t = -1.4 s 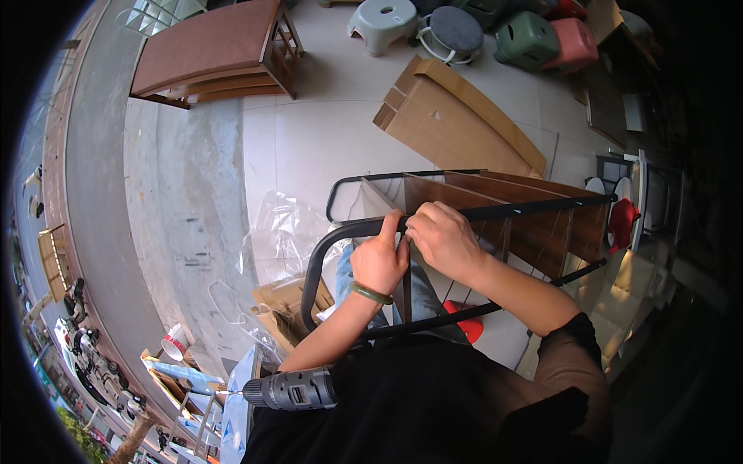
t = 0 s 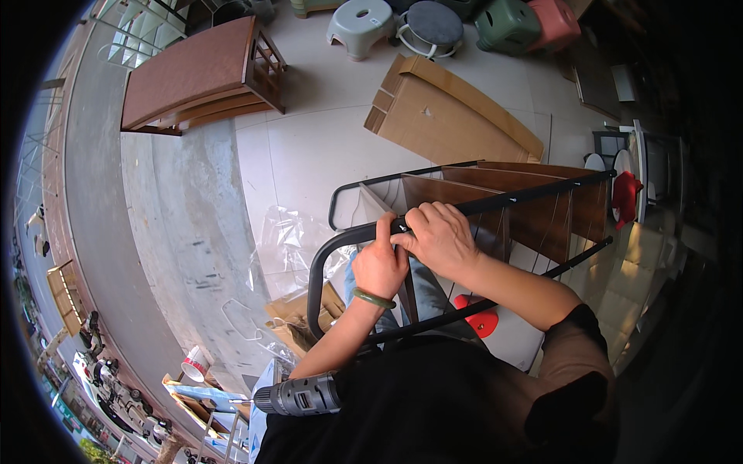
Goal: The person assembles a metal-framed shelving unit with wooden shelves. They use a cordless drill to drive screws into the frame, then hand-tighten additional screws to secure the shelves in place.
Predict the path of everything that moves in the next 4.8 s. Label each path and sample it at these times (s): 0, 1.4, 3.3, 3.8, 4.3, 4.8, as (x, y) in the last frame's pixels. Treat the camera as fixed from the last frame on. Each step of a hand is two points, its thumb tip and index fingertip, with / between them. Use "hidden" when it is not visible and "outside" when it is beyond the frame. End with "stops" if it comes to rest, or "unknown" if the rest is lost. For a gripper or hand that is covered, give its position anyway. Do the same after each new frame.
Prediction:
small silver screw: (403, 227) (423, 233) hidden hidden (400, 224) (400, 224)
small silver screw: hidden hidden hidden hidden (404, 301) (415, 345)
left hand: (400, 240)/(390, 215) (395, 237)/(381, 216) (398, 240)/(386, 216) (397, 245)/(383, 215) (364, 295)/(395, 260) (380, 346)/(403, 308)
right hand: (404, 232)/(414, 227) (422, 238)/(426, 229) (402, 238)/(403, 231) (398, 230)/(406, 226) (412, 305)/(414, 294) (421, 343)/(422, 341)

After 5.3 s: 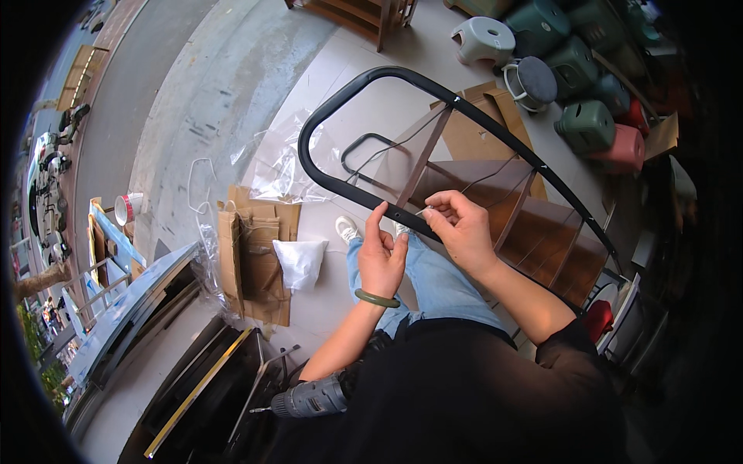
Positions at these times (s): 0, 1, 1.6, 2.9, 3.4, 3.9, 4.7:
grey cordless drill: (312, 399) (312, 399) (312, 399) (312, 399) (312, 399) (312, 399) (269, 350)
small silver screw: (423, 211) (401, 217) (399, 216) (396, 217) hidden hidden (398, 214)
left hand: (403, 238)/(383, 206) (407, 218)/(385, 209) (414, 215)/(391, 205) (417, 214)/(398, 204) (419, 218)/(398, 204) (396, 219)/(389, 214) (330, 206)/(333, 207)
right hand: (427, 212)/(428, 205) (407, 221)/(410, 213) (409, 218)/(408, 208) (403, 213)/(414, 213) (401, 217)/(414, 215) (394, 211)/(413, 214) (305, 361)/(281, 335)

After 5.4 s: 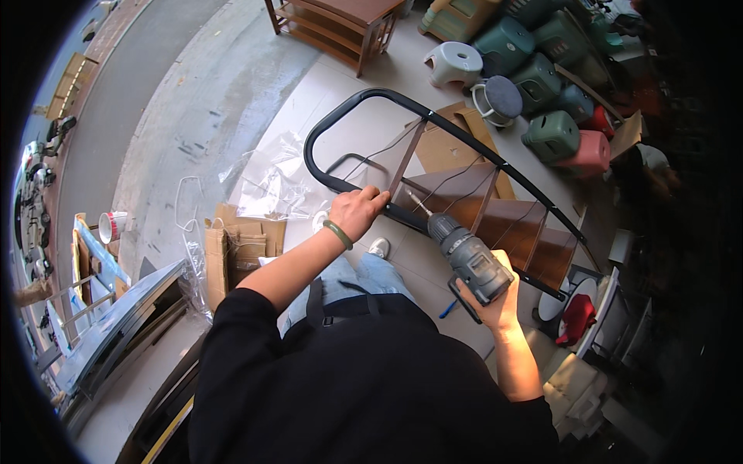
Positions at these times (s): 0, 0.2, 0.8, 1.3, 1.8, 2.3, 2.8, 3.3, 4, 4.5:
grey cordless drill: (471, 260) (462, 263) (457, 263) (456, 262) (458, 241) (454, 239) (455, 238) (448, 238) (478, 224) (502, 129)
left hand: (379, 207)/(388, 195) (377, 205)/(388, 194) (378, 209)/(392, 197) (380, 208)/(392, 196) (382, 210)/(394, 197) (383, 211)/(394, 197) (383, 212)/(395, 198) (383, 211)/(394, 198) (385, 216)/(393, 200) (416, 132)/(419, 120)
right hand: (460, 285)/(476, 263) (450, 286)/(463, 267) (440, 285)/(454, 268) (439, 284)/(452, 266) (447, 265)/(456, 238) (444, 263)/(453, 236) (442, 260)/(452, 232) (438, 260)/(449, 232) (465, 247)/(476, 216) (495, 158)/(500, 140)

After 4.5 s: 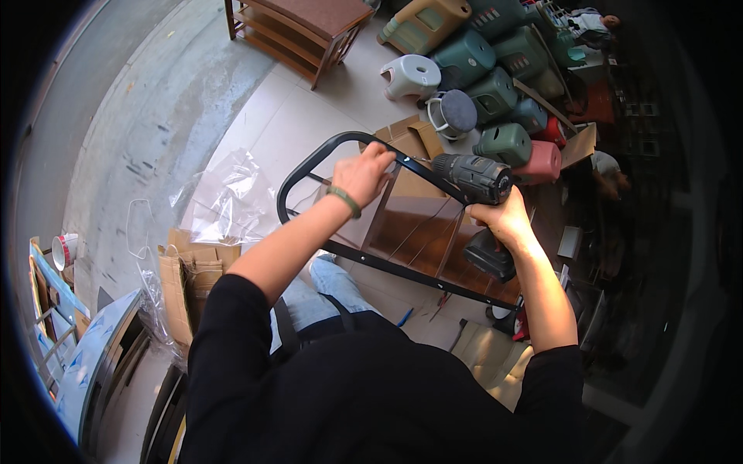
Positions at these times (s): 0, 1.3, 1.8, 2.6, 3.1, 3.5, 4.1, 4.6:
grey cordless drill: (476, 177) (474, 168) (473, 164) (470, 145) (464, 145) (464, 145) (462, 149) (528, 194)
left hand: (388, 176)/(392, 163) (398, 161)/(405, 156) stops
right hand: (470, 210)/(475, 190) (472, 199)/(474, 181) (476, 197)/(474, 177) (483, 175)/(472, 155) (478, 172)/(471, 155) (477, 173)/(470, 155) (476, 176)/(465, 152) (535, 225)/(529, 194)

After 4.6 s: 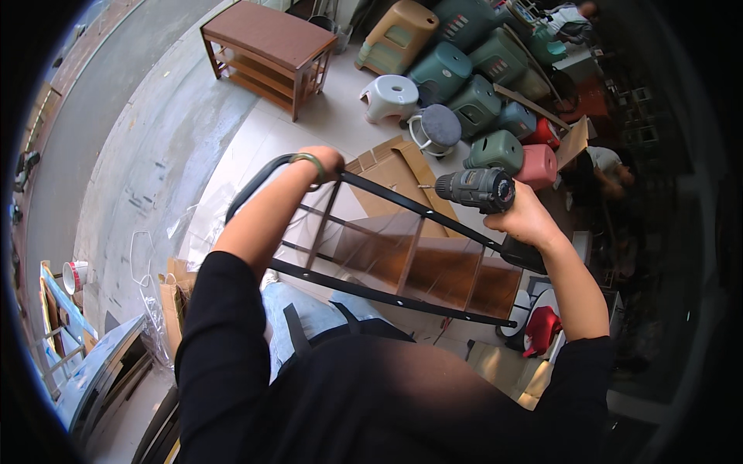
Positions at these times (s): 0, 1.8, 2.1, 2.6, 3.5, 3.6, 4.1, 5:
grey cordless drill: (478, 189) (479, 209) (477, 207) (473, 211) (463, 335) (457, 338) (453, 337) (448, 337)
left hand: (332, 178)/(338, 172) (412, 212)/(413, 210) (413, 211)/(414, 210) (412, 216)/(417, 210) (389, 308)/(396, 294) (389, 308)/(396, 296) (397, 307)/(398, 301) (396, 307)/(397, 302)
right hand: (491, 223)/(481, 189) (487, 235)/(485, 216) (487, 234)/(485, 217) (483, 233)/(476, 208) (462, 354)/(473, 336) (456, 356)/(467, 340) (451, 356)/(464, 338) (447, 356)/(461, 340)

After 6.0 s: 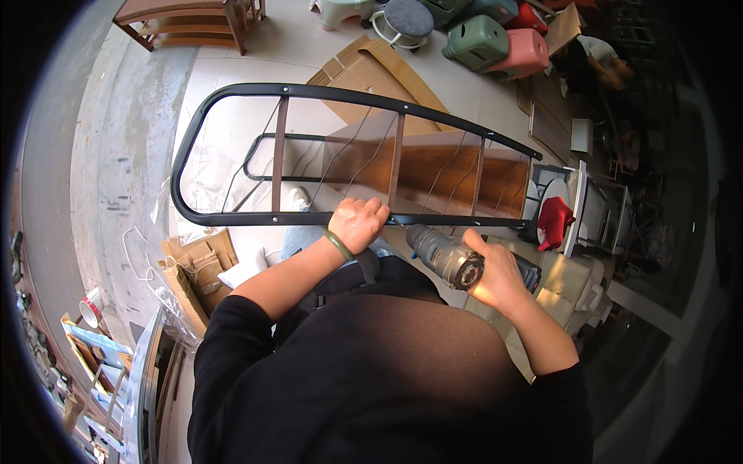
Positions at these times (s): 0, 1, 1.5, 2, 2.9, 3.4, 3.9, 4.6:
grey cordless drill: (448, 256) (524, 260) (521, 258) (522, 257) (518, 249) (516, 249) (527, 243) (546, 163)
left hand: (380, 226)/(379, 216) (458, 230)/(458, 216) (461, 227)/(455, 215) (462, 226)/(458, 215) stops
right hand: (456, 272)/(469, 251) (523, 275)/(533, 261) (522, 271)/(531, 258) (522, 270)/(532, 258) (525, 262)/(533, 247) (521, 263)/(531, 247) (531, 260)/(537, 240) (543, 187)/(545, 171)

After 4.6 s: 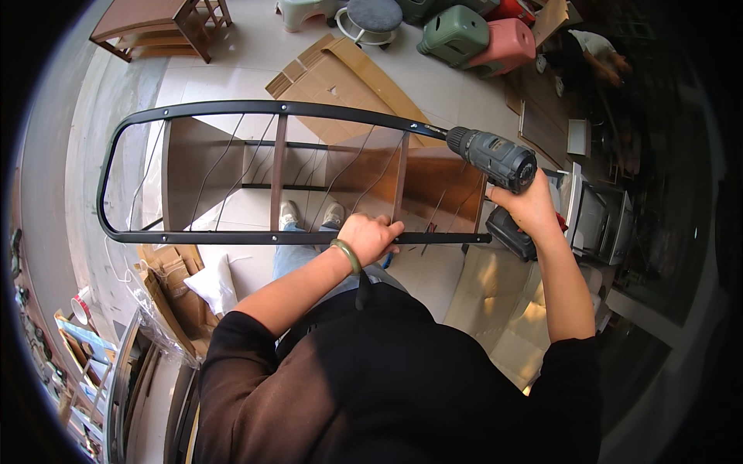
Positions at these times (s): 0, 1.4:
grey cordless drill: (496, 158) (487, 128)
left hand: (393, 242)/(391, 232) (406, 132)/(409, 124)
right hand: (491, 191)/(496, 169) (492, 162)/(489, 145)

